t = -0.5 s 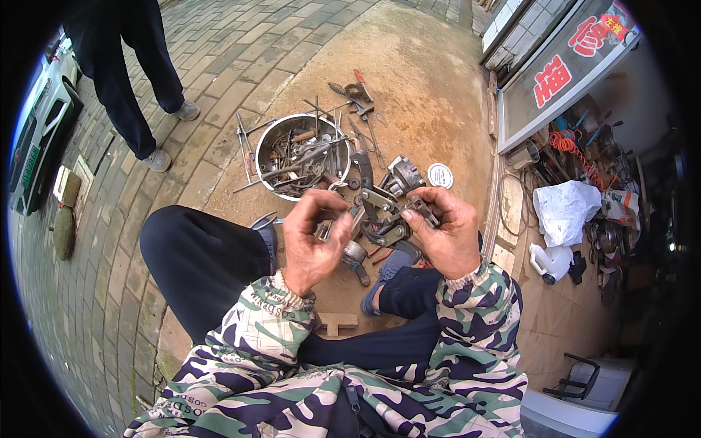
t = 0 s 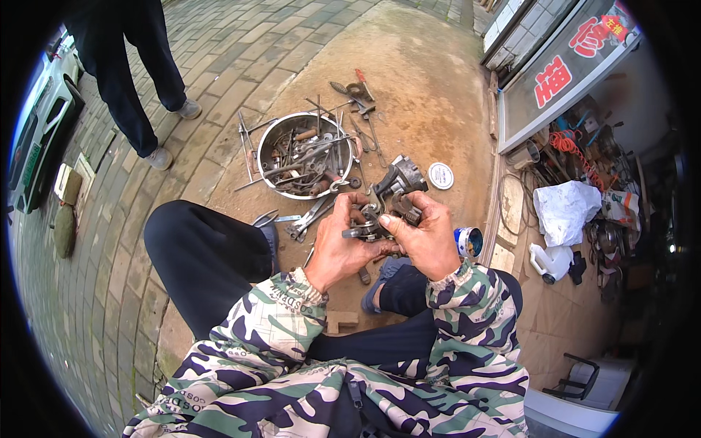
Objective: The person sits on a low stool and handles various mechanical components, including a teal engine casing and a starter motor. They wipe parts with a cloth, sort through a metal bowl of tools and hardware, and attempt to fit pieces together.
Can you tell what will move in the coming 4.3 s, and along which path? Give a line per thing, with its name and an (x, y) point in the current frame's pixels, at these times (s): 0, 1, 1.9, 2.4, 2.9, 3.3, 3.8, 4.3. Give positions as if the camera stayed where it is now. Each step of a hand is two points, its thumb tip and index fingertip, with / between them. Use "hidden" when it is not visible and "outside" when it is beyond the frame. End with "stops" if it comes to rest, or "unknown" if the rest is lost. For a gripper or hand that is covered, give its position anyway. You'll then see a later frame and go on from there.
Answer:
metal shift fork linkage assembly: (368, 224) (320, 203) (342, 212) stops
adjustable wrench: (409, 210) (425, 200) (382, 229) (378, 232) (377, 232) stops
left hand: (397, 247)/(368, 208) (344, 213)/(334, 186) (364, 229)/(338, 217) (359, 232)/(334, 216) (360, 232)/(334, 218) (360, 232)/(333, 220) (361, 237)/(335, 221) (361, 241)/(343, 213)
right hand: (381, 219)/(386, 205) (412, 212)/(431, 228) (385, 224)/(368, 229) (377, 227)/(366, 213) (379, 229)/(366, 208) (375, 226)/(364, 213) (378, 223)/(358, 220) (374, 223)/(358, 215)

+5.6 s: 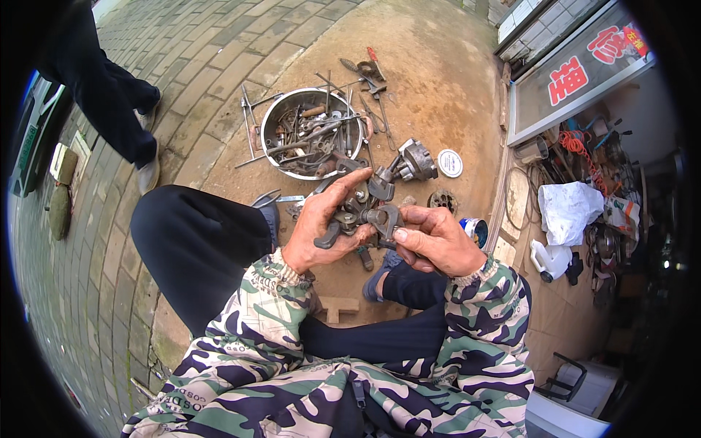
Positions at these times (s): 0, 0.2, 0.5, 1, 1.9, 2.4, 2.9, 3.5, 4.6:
metal shift fork linkage assembly: (354, 211) (354, 216) (348, 219) (348, 210) (346, 215) (349, 246) (347, 227) (350, 210) (350, 239)
adjustable wrench: (390, 228) (389, 232) (383, 234) (391, 220) (389, 228) (381, 240) (411, 216) (391, 225) (382, 248)
left hand: (369, 227)/(368, 172) (369, 242)/(374, 184) (366, 249)/(374, 186) (372, 231)/(366, 173) (383, 244)/(366, 175) (366, 256)/(395, 212) (370, 244)/(377, 199) (365, 205)/(324, 154) (367, 279)/(379, 206)
right hand: (396, 231)/(382, 233) (393, 235)/(385, 245) (386, 240)/(389, 255) (390, 233)/(391, 214) (386, 246)/(386, 224) (392, 238)/(389, 231) (407, 234)/(406, 222) (383, 235)/(380, 237) (391, 253)/(390, 262)

